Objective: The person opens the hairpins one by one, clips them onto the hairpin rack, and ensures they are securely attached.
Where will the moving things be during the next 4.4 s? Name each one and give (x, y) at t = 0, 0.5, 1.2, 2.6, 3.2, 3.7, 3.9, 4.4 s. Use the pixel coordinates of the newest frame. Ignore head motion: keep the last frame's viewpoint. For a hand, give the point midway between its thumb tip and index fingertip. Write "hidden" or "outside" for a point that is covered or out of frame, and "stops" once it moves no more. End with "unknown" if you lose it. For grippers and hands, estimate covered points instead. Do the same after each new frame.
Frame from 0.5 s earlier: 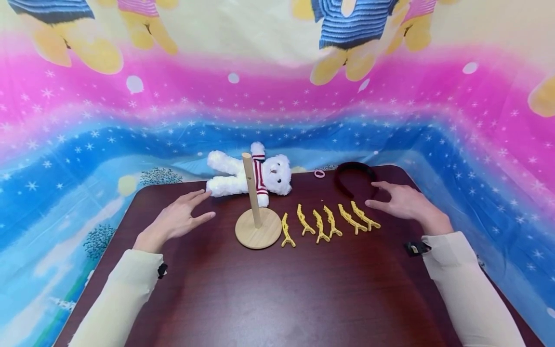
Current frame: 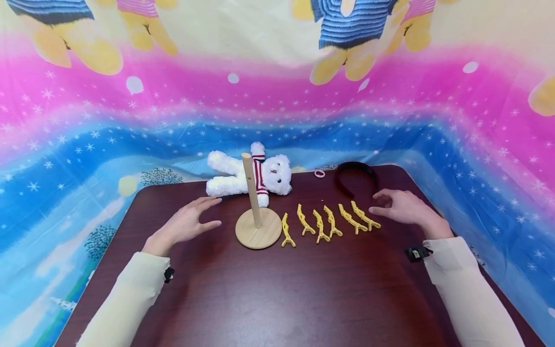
yellow hair clip: (363, 216) (363, 216) (363, 217) (363, 213) (360, 207) (351, 206) (345, 206) (327, 206)
left hand: (222, 212) (231, 221) (241, 229) (248, 240) (248, 240) unknown
right hand: (375, 204) (377, 216) (375, 225) (376, 222) (374, 215) (367, 212) (362, 212) (342, 212)

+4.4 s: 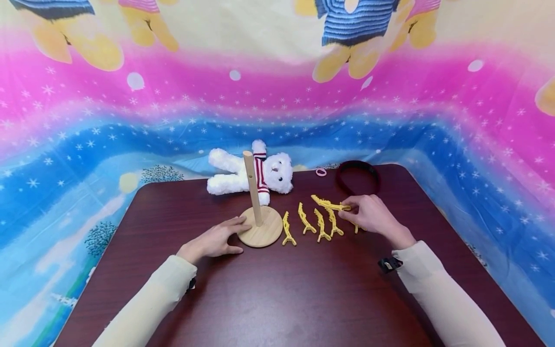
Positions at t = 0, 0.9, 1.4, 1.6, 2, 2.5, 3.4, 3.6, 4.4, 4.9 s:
yellow hair clip: (329, 205) (298, 212) (284, 216) (277, 216) (268, 216) (259, 215) stops
right hand: (343, 211) (314, 219) (301, 220) (295, 219) (286, 218) (276, 217) (272, 214) (272, 214) (281, 214) (298, 208)

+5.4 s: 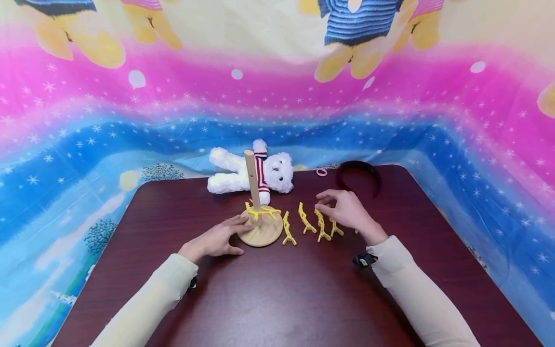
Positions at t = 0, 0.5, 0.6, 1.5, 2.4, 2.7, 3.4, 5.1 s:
yellow hair clip: (356, 230) (356, 230) (356, 230) (351, 218) (353, 217) (352, 215) (341, 208) (287, 212)
right hand: (319, 204) (339, 206) (342, 207) (359, 224) (363, 230) (363, 225) (354, 214) (299, 214)

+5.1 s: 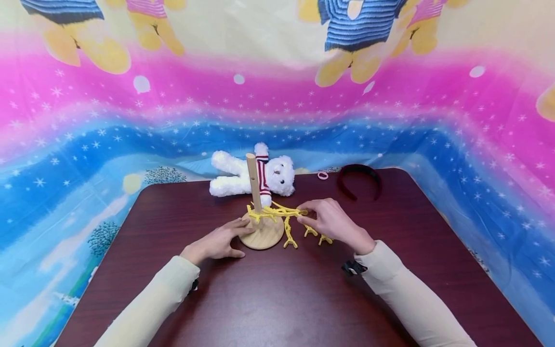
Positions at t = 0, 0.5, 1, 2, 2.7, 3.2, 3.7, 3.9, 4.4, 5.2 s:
yellow hair clip: (286, 211) (272, 210) (261, 210) stops
right hand: (300, 216) (287, 215) (278, 213) (274, 211) (276, 211) (277, 212) (277, 212) (276, 212) (274, 211) (279, 209)

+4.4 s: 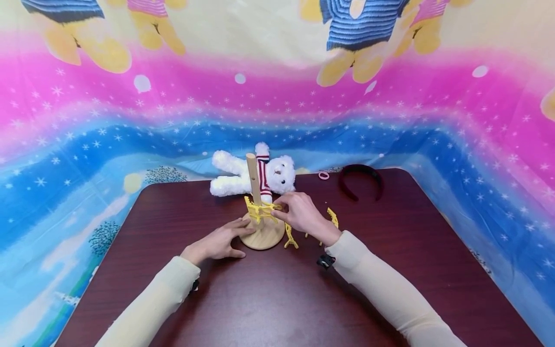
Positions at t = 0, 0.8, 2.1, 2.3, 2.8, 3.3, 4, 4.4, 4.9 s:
yellow hair clip: (334, 219) (334, 219) (334, 219) (334, 219) (336, 222) (336, 222) (337, 219) (337, 216) (332, 206)
right hand: (275, 212) (280, 209) (331, 219) (336, 224) (340, 234) (342, 236) (347, 235) (347, 226) (342, 216)

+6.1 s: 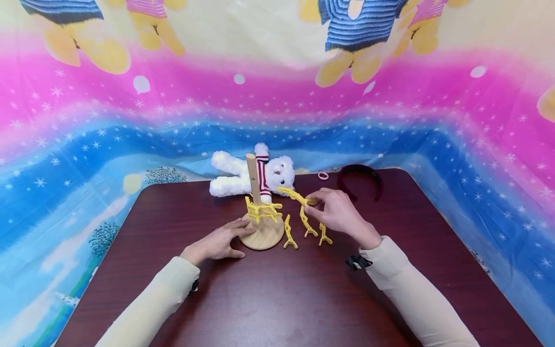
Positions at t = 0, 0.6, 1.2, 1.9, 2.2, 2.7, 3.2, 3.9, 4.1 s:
yellow hair clip: (297, 197) (285, 198) (271, 198) (259, 200) stops
right hand: (308, 207) (295, 207) (285, 209) (274, 205) (272, 206) (274, 203) (275, 204) (302, 208) (309, 213)

